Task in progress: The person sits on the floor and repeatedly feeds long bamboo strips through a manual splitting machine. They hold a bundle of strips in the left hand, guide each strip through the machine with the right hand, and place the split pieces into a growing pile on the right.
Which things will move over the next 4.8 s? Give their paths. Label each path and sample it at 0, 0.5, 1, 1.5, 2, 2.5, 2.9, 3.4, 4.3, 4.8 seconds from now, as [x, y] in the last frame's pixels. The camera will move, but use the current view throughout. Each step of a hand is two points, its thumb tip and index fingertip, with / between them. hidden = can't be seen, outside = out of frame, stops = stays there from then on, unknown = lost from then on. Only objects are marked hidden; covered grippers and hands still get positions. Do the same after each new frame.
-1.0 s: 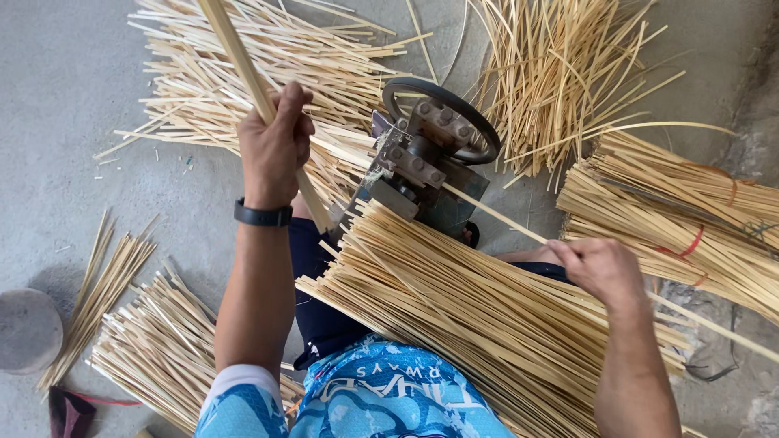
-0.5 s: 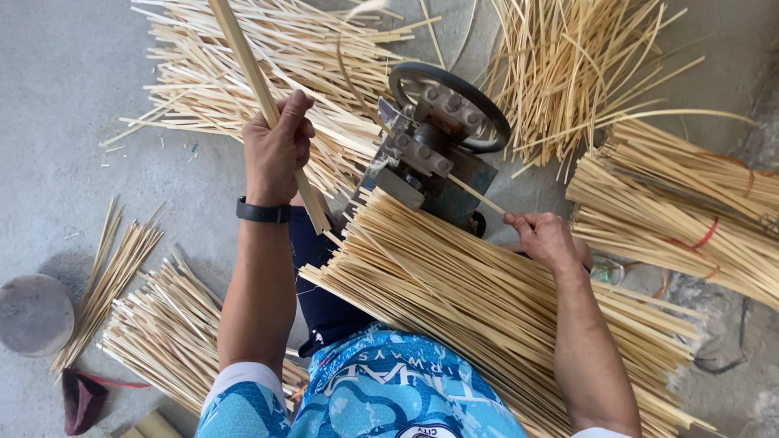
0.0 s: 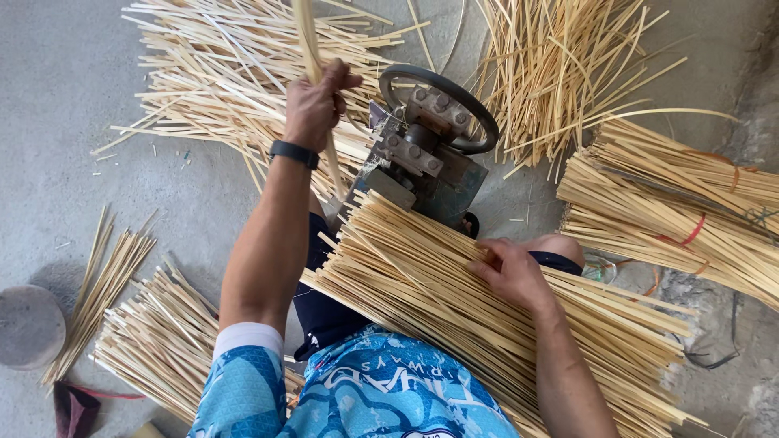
small bundle of bamboo strips: [316, 83] [126, 70] [273, 111] [303, 102] [190, 62] [518, 102] [237, 106] [209, 124] [210, 135] [224, 129]
thin bamboo strip: hidden [566, 279] [555, 243] [461, 192] [255, 43] [550, 135] [621, 256] [581, 264] hidden hidden
left hand: [337, 61]/[347, 70] [114, 28]/[145, 31] [300, 101]/[309, 116] [341, 102]/[340, 106] outside/[179, 1] [515, 188]/[520, 172] [254, 80]/[284, 90] [238, 120]/[256, 128] [243, 133]/[251, 139] [260, 130]/[265, 136]
right hand: [471, 263]/[478, 242] [520, 266]/[519, 262] [515, 219]/[518, 223] [497, 212]/[497, 209] [502, 218]/[503, 216] [556, 110]/[533, 103] [605, 246]/[590, 246] [504, 218]/[515, 242] [469, 242]/[469, 237] [500, 262]/[494, 257]

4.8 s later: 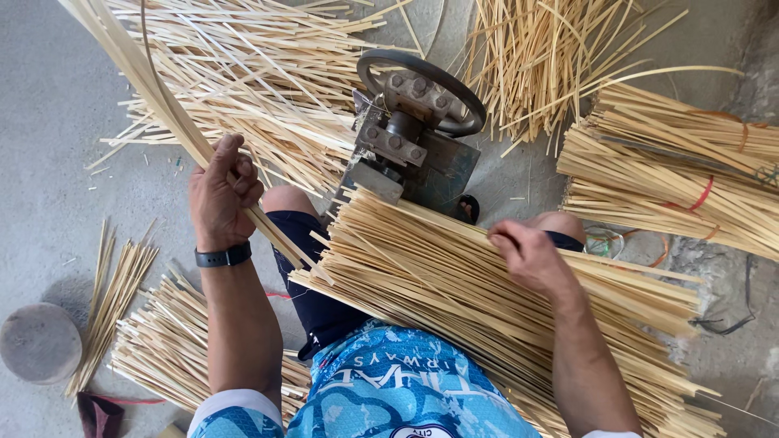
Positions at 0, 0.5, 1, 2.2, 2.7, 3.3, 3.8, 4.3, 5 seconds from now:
small bundle of bamboo strips: [192, 141] [259, 109] [276, 99] [279, 102] [262, 92] [213, 99] [244, 108] [250, 109] [250, 111]
thin bamboo strip: [523, 249] [501, 198] [436, 172] hidden hidden hidden hidden hidden hidden
thin bamboo strip: hidden hidden hidden [478, 193] [203, 44] hidden hidden hidden hidden
thin bamboo strip: hidden hidden hidden hidden hidden [532, 250] [584, 239] [465, 186] hidden
left hand: [230, 137]/[237, 143] [300, 108]/[301, 106] [305, 92]/[312, 97] [318, 100]/[318, 105] [280, 72]/[294, 82] [201, 65]/[234, 75] [274, 88]/[277, 96] [281, 93]/[283, 98] [282, 97]/[284, 103]
right hand: [495, 243]/[490, 239] [478, 194]/[485, 195] [476, 206]/[477, 201] [489, 201]/[492, 197] [476, 231]/[477, 227] [510, 257]/[512, 248] [538, 224]/[542, 218] [476, 224]/[484, 213] [512, 212]/[513, 208]

